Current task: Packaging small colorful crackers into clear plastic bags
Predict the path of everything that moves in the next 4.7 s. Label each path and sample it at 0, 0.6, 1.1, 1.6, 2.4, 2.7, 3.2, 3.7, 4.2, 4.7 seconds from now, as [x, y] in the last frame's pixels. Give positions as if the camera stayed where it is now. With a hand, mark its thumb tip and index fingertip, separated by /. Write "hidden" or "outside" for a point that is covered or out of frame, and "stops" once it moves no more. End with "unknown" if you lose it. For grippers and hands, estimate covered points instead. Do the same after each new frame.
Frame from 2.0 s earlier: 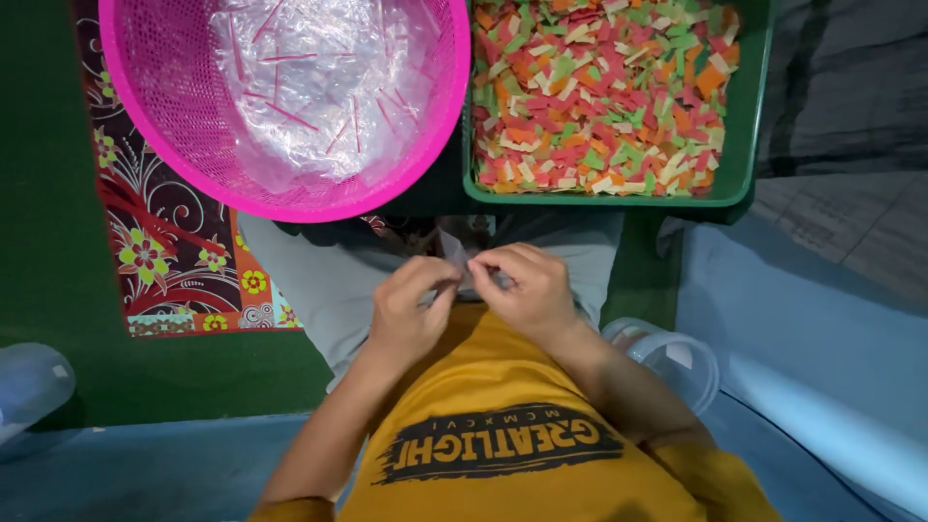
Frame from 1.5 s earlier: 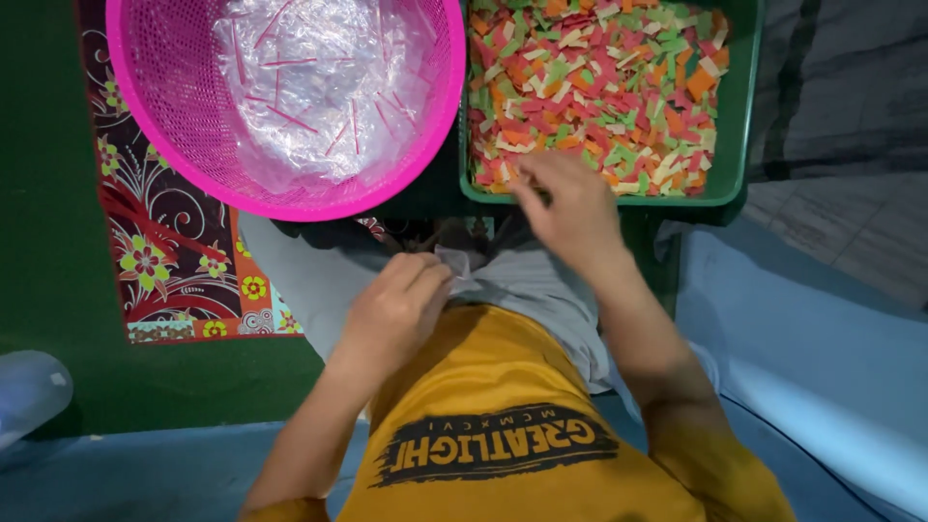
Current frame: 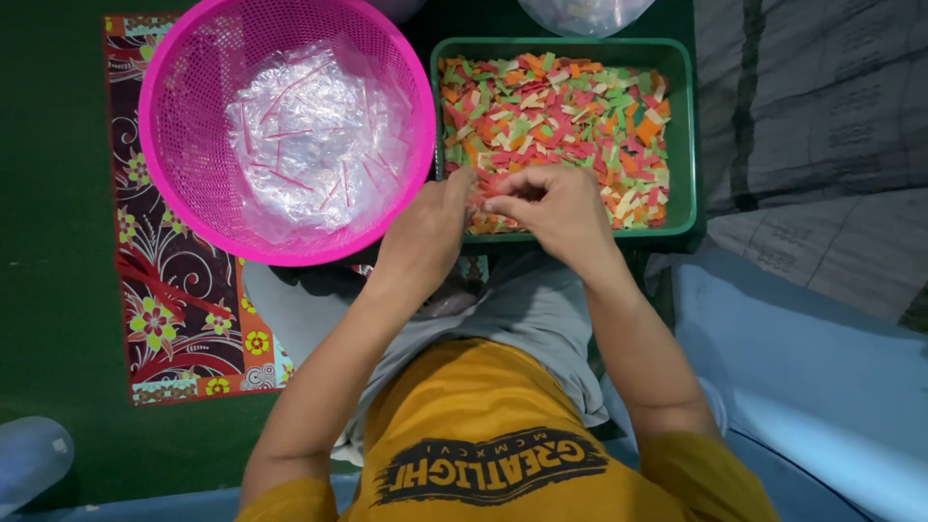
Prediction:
small clear zip bag: [477, 197] [480, 199] [487, 197] [493, 193] [497, 213] [487, 237] hidden hidden hidden hidden
small clear zip bag: hidden hidden hidden hidden hidden hidden hidden hidden [427, 227] [481, 231]
left hand: [472, 203]/[468, 176] [467, 204]/[463, 174] [475, 208]/[473, 181] [479, 202]/[473, 168] [492, 217]/[494, 206] [485, 235]/[488, 239] [310, 199]/[312, 193] [294, 155]/[310, 156] [365, 225]/[408, 223] [302, 169]/[286, 151]
right hand: [483, 209]/[494, 194] [489, 207]/[504, 176] [493, 202]/[496, 184] [493, 199]/[512, 159] [492, 222]/[496, 208] [488, 240]/[494, 237] outside [498, 185]/[510, 153] [424, 261]/[444, 173] [479, 232]/[477, 212]

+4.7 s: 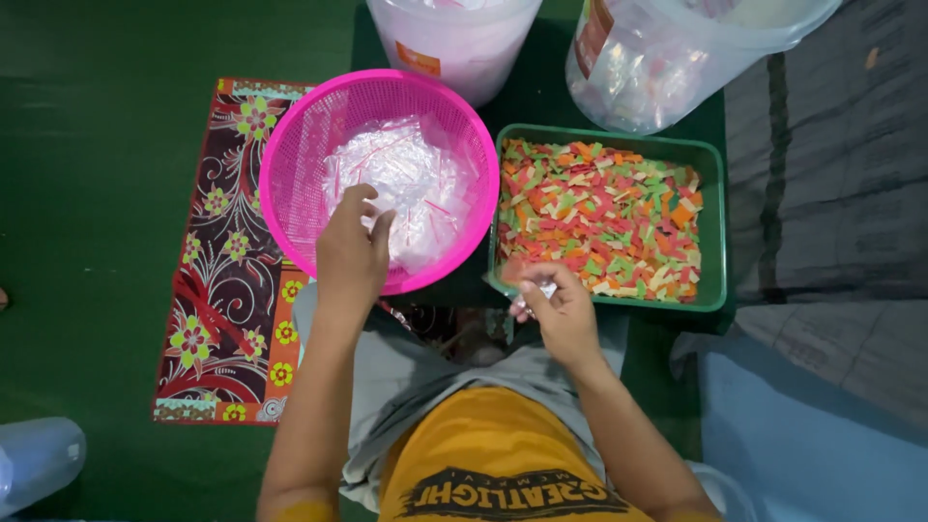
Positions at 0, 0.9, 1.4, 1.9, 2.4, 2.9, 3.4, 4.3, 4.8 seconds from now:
small clear zip bag: [525, 287] [489, 344] [497, 333] [491, 340] [511, 372] [509, 370] [500, 345] [538, 238] [547, 279]
left hand: [386, 216]/[375, 200] [484, 347]/[490, 338] [495, 345]/[489, 350] [477, 341]/[474, 342] [488, 390]/[488, 383] [509, 382]/[492, 379] [500, 359]/[494, 356] [531, 247]/[539, 210] [531, 279]/[532, 264]
right hand: [523, 288]/[523, 270] [498, 336]/[496, 298] [497, 346]/[506, 347] [503, 349]/[509, 353] [518, 368]/[532, 368] [540, 275]/[550, 238] [550, 258]/[551, 249] [545, 246]/[544, 231] [554, 278]/[553, 270]

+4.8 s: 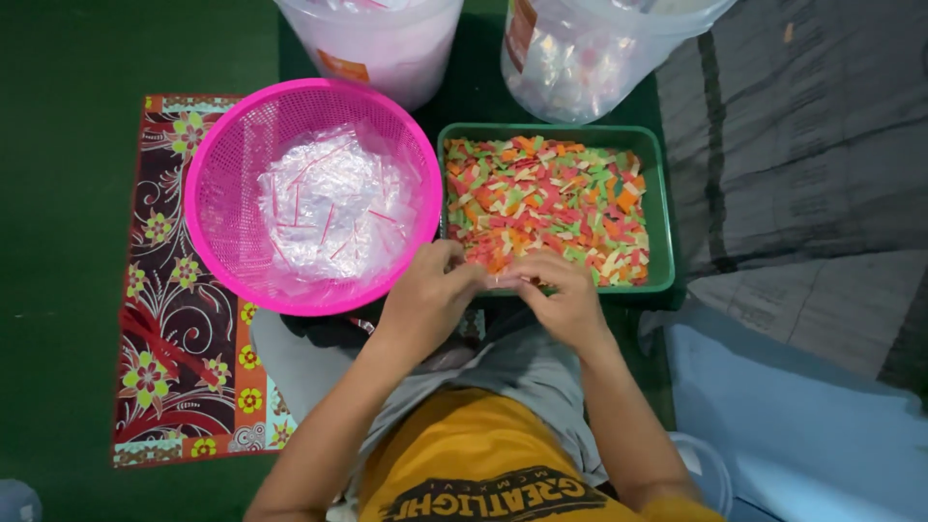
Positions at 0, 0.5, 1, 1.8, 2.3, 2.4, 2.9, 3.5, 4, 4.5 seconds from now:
small clear zip bag: [499, 281] [476, 316] hidden hidden hidden hidden hidden hidden hidden hidden
small clear zip bag: hidden hidden hidden [298, 239] [416, 394] [409, 390] [415, 407] [427, 426] [434, 407] [446, 295]
left hand: [484, 282]/[483, 268] [477, 318]/[476, 320] [335, 271]/[332, 240] [305, 242]/[303, 236] [407, 400]/[407, 394] [395, 401]/[396, 393] [419, 428]/[418, 426] [420, 448]/[417, 449] [418, 434]/[423, 425] [448, 313]/[446, 307]
right hand: [506, 280]/[504, 272] [483, 322]/[485, 321] [888, 210]/[908, 202] [492, 316]/[491, 307] [413, 387]/[414, 384] [419, 384]/[420, 381] [421, 430]/[431, 423] [436, 441]/[447, 445] [475, 346]/[477, 338] [493, 269]/[491, 258]

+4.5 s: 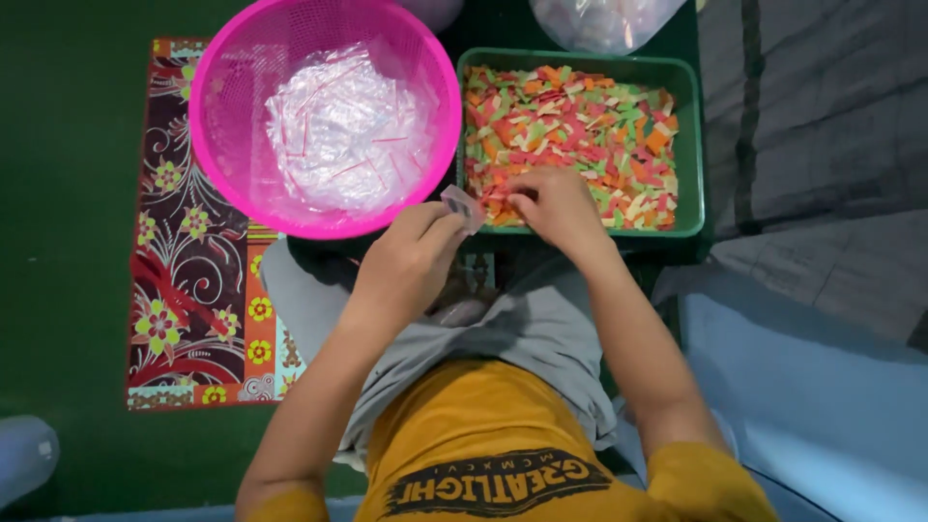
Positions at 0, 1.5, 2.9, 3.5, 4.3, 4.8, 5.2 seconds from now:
small clear zip bag: [463, 209] [505, 242] hidden hidden hidden hidden hidden
small clear zip bag: hidden hidden hidden [454, 287] [475, 277] [477, 277] [477, 286]
left hand: [465, 229]/[462, 222] [497, 245]/[500, 238] [320, 153]/[320, 144] [450, 288]/[457, 257] [452, 283]/[460, 278] [474, 294]/[470, 292] [471, 289]/[465, 292]
right hand: [511, 201]/[509, 190] [508, 242]/[511, 233] [523, 188]/[530, 173] [456, 291]/[453, 267] [494, 265]/[499, 239] [470, 285]/[475, 287] [490, 284]/[490, 290]

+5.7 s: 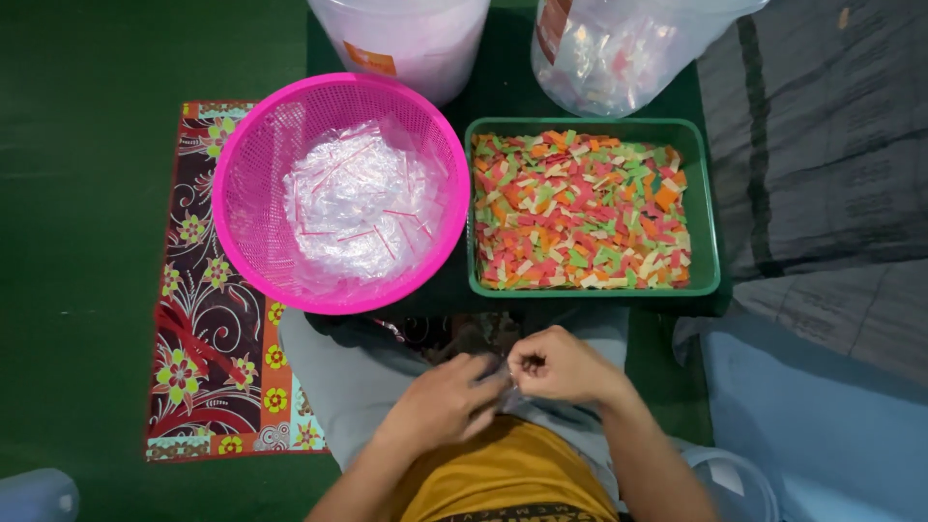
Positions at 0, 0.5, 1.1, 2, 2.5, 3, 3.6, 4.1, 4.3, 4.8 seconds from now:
small clear zip bag: [506, 380] [487, 335] [482, 331] [469, 344] [470, 346] [487, 291] [515, 242] [514, 239] [513, 239] [520, 260]
pinch of colorful crackers: hidden hidden hidden hidden hidden [544, 236] [523, 235] [519, 233] [514, 242] [522, 267]
left hand: [491, 409]/[498, 385] [485, 357]/[482, 347] [480, 345]/[475, 339] [467, 353]/[462, 349] [464, 357]/[460, 354] [488, 303]/[484, 299] [514, 261]/[501, 239] [515, 262]/[501, 239] [513, 261]/[500, 238] [526, 251]/[514, 218]
right hand: [524, 379]/[524, 385] [505, 267]/[510, 222] [506, 255]/[506, 243] [535, 231]/[526, 216] [512, 257]/[509, 235] [539, 239]/[540, 222] [530, 247]/[529, 226] [527, 244]/[525, 227] [542, 231]/[542, 215] [533, 254]/[528, 245]

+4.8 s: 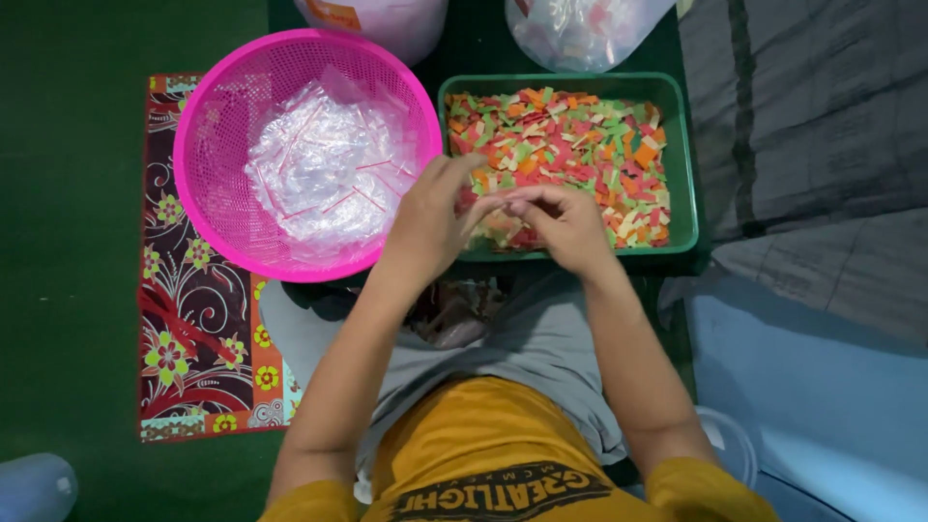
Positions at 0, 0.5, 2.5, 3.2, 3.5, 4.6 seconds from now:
small clear zip bag: [494, 216] [487, 245] hidden hidden hidden hidden
left hand: [499, 206]/[486, 172] [485, 241]/[479, 239] [393, 354]/[399, 348] [368, 167]/[368, 163] [329, 168]/[327, 191] [468, 337]/[459, 345]
right hand: [508, 210]/[502, 201] [488, 249]/[494, 241] [617, 65]/[657, 39] [507, 347]/[505, 344] [486, 347]/[485, 347] [465, 335]/[472, 335]

